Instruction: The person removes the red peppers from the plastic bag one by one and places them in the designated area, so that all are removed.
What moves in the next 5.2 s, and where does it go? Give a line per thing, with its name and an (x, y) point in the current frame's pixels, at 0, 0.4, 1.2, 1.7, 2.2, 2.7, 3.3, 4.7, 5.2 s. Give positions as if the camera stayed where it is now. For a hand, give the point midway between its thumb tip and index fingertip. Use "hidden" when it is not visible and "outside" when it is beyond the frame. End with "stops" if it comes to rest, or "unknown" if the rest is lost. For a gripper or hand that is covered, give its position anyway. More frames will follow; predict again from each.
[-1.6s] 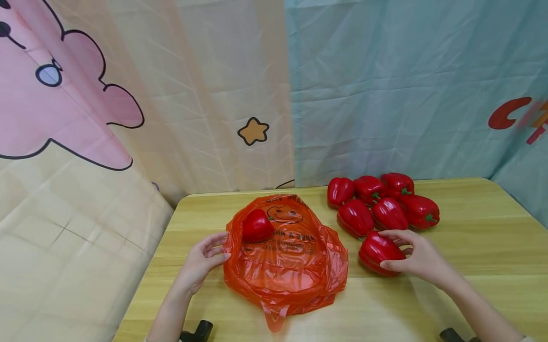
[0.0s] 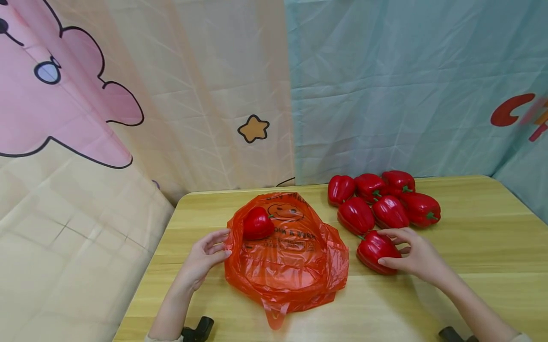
red bell pepper: (259, 223) (259, 223) (259, 223) (259, 223) (259, 223) (258, 224) (259, 228) (264, 226) (270, 221)
right hand: (378, 247) (378, 239) (324, 206) (285, 210) (264, 218) (261, 219) (258, 224) (266, 220) (274, 217)

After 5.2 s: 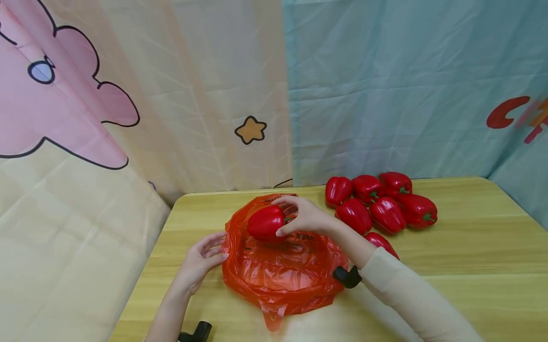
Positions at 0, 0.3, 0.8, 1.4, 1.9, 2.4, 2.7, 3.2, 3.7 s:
red bell pepper: (267, 223) (272, 219) (288, 214) (315, 208) (354, 209) (394, 214) (411, 219) (422, 236) (419, 251)
right hand: (272, 219) (278, 216) (295, 212) (325, 206) (367, 206) (409, 210) (427, 216) (437, 233) (434, 246)

